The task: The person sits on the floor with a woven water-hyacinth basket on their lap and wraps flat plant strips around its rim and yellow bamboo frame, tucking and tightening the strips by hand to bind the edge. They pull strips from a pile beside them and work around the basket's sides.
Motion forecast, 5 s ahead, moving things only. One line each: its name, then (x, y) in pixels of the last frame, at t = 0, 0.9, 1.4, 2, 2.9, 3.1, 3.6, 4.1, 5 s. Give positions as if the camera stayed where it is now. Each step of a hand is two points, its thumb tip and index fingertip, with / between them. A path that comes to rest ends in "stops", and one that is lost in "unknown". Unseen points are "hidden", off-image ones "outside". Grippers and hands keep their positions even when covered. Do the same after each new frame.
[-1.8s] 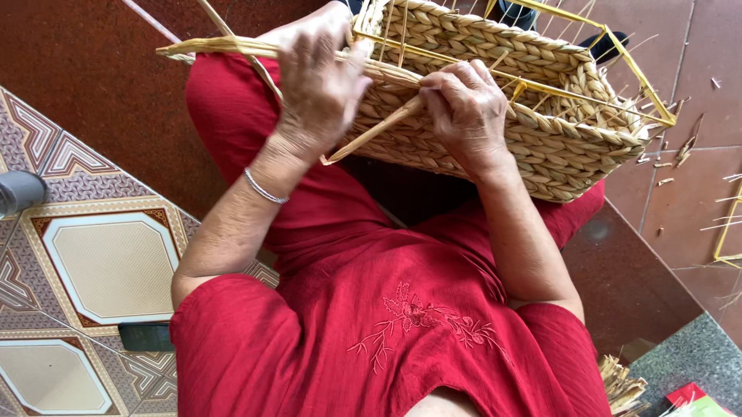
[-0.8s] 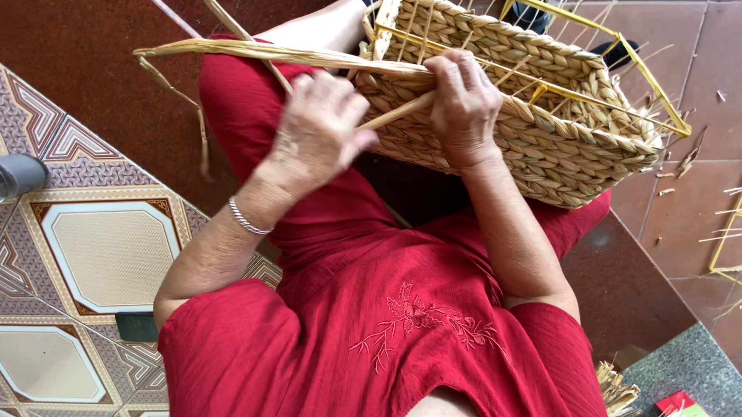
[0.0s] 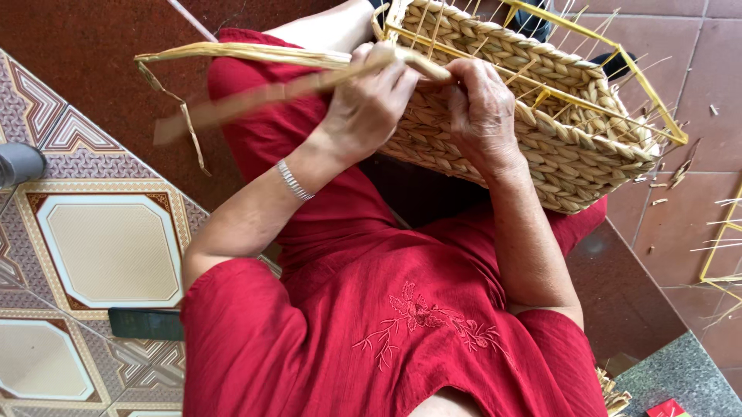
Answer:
woven basket with yellow frame: (519, 110) (517, 104) (518, 102) (513, 106) (509, 106) (509, 103) (511, 105) (509, 106) (499, 139)
flat water-hyacinth weaving strips: (296, 72) (302, 65) (285, 46) (271, 76) (268, 77) (233, 60) (286, 66) (265, 82) (263, 97)
left hand: (411, 82)/(410, 70) (420, 114)/(423, 92) (424, 85)/(423, 77) (367, 74)/(353, 67) (352, 88)/(344, 90) (340, 57)/(331, 46) (425, 46)/(416, 35) (394, 76)/(387, 35) (383, 79)/(377, 74)
right hand: (450, 84)/(449, 72) (445, 66)/(450, 65) (452, 66)/(459, 67) (428, 60)/(440, 74) (432, 74)/(427, 59) (415, 81)/(416, 62) (433, 70)/(431, 61) (412, 82)/(415, 77) (581, 194)/(631, 191)

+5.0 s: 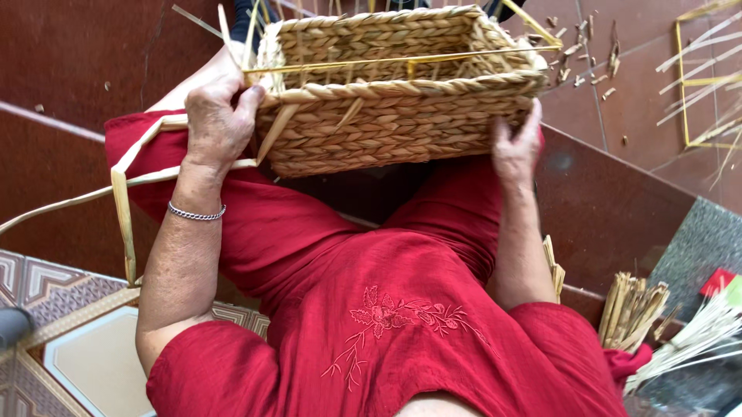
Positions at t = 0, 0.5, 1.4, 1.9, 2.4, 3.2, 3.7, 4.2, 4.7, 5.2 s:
woven basket with yellow frame: (394, 90) (449, 131) (464, 171) (472, 199) (479, 202) (454, 179) (463, 185) (466, 186) (460, 185) (464, 190)
flat water-hyacinth weaving strips: (156, 151) (211, 138) (438, 220) (424, 243) (477, 274) (550, 222) (514, 250) (497, 251) (478, 260) (439, 211)
left hand: (260, 86)/(254, 85) (353, 86)/(347, 84) (530, 254)/(537, 239) (483, 265)/(516, 253) (519, 307)/(534, 278) (508, 229)/(506, 219) (496, 245)/(500, 233) (481, 247)/(484, 237) (424, 237)/(435, 232) (456, 265)/(465, 253)
right hand: (500, 105)/(544, 80) (547, 128)/(585, 110) (512, 190)/(516, 172) (511, 245)/(534, 248) (525, 244)/(540, 233) (526, 259)/(514, 219) (553, 239)/(567, 230) (523, 256)/(537, 256) (528, 266)/(537, 259) (527, 280)/(548, 269)

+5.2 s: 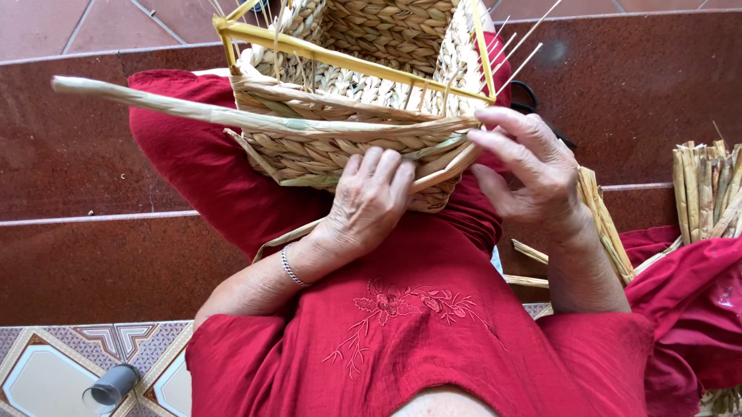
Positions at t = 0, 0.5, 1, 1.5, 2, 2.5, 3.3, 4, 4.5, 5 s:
woven basket with yellow frame: (362, 95) (361, 94) (359, 88) (359, 85) (365, 85) (363, 90) (374, 83) (369, 88) (373, 78) (368, 68)
flat water-hyacinth weaving strips: (348, 130) (332, 167) (366, 159) (356, 161) (362, 103) (372, 115) (367, 118) (350, 142) (357, 124) (458, 68)
left hand: (408, 182)/(407, 164) (386, 151)/(390, 125) (437, 147)/(433, 133) (437, 171)/(443, 156) (365, 131)/(388, 91) (368, 105)/(374, 83) (301, 116)/(277, 100) (381, 167)/(383, 151) (332, 119)/(335, 83) (427, 134)/(447, 100)
right hand: (480, 164)/(480, 136) (464, 156)/(457, 125) (464, 137)/(465, 124) (460, 133)/(462, 120) (450, 151)/(453, 123) (462, 117)/(475, 122) (473, 102)/(514, 90) (462, 162)/(454, 120) (435, 152)/(448, 137) (436, 156)/(441, 147)

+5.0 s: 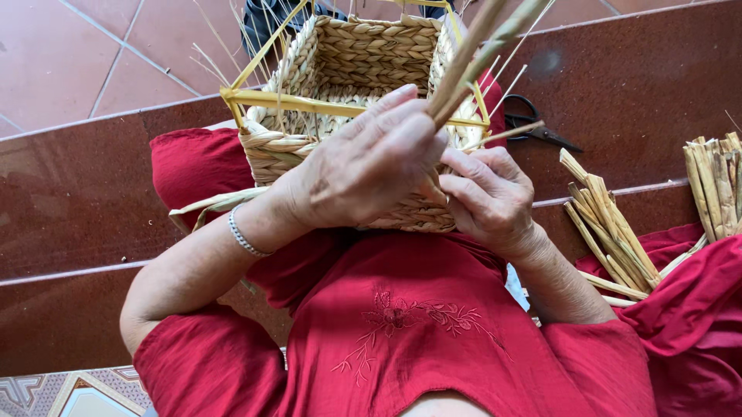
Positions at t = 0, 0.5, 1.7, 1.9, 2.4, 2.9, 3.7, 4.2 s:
flat water-hyacinth weaving strips: (446, 104) (469, 114) (424, 137) (402, 139) (385, 146) (382, 155) (329, 156) (391, 151)
left hand: (423, 171)/(437, 140) (416, 182)/(437, 146) (393, 93)/(414, 74) (367, 113)/(353, 36) (416, 110)/(424, 124) (377, 118)/(363, 128) (360, 92)/(390, 71) (304, 69)/(306, 56)
right hand: (438, 184)/(440, 176) (443, 181)/(445, 177) (439, 163)/(459, 149) (435, 159)/(438, 135) (433, 170)/(437, 144) (492, 145)/(505, 132) (349, 147)/(353, 94) (439, 155)/(427, 151)

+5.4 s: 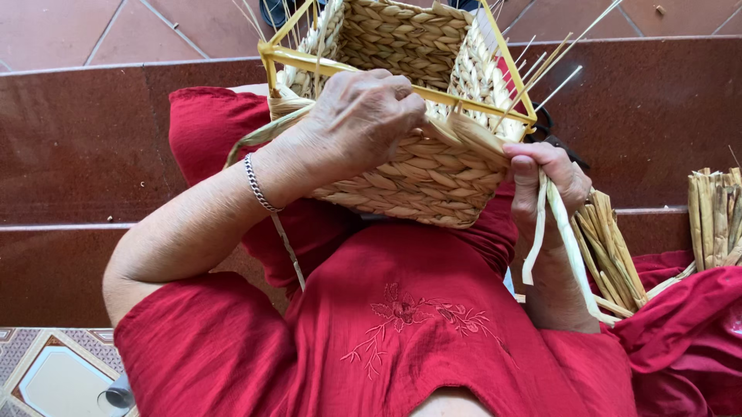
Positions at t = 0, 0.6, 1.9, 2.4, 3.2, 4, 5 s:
flat water-hyacinth weaving strips: (510, 156) (516, 164) (478, 204) (480, 202) (486, 185) (499, 171) (499, 165)
left hand: (408, 125)/(406, 114) (405, 83)/(411, 78) (484, 124)/(527, 80) (490, 124)/(520, 76) (515, 92)/(536, 18) (480, 159)/(486, 115) (477, 141)/(493, 128)
right hand: (517, 152)/(514, 148) (504, 164)/(504, 153) (503, 214)/(500, 177) (513, 144)/(515, 130) (498, 158)/(500, 145) (552, 177)/(593, 176) (483, 255)/(480, 243)

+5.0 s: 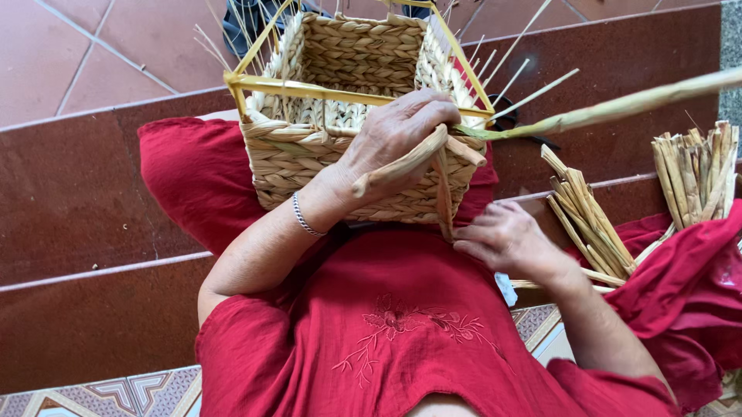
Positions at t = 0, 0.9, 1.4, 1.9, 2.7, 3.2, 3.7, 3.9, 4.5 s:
flat water-hyacinth weaving strips: (464, 151) (474, 151) (478, 156) (462, 180) (457, 162) (474, 161) (490, 184) (494, 189) (464, 140)
left hand: (440, 132)/(451, 117) (445, 148)/(453, 125) (428, 164)/(427, 155) (448, 126)/(451, 103) (446, 119)/(435, 110) (452, 124)/(443, 117) (436, 135)/(434, 76) (434, 133)/(432, 91) (423, 176)/(443, 143)
right hand: (469, 242)/(465, 231) (447, 142)/(469, 114) (464, 148)/(488, 134) (469, 152)/(486, 162) (424, 190)/(464, 184) (476, 167)/(460, 167) (512, 214)/(508, 189) (518, 216)/(521, 202) (466, 147)/(463, 147)

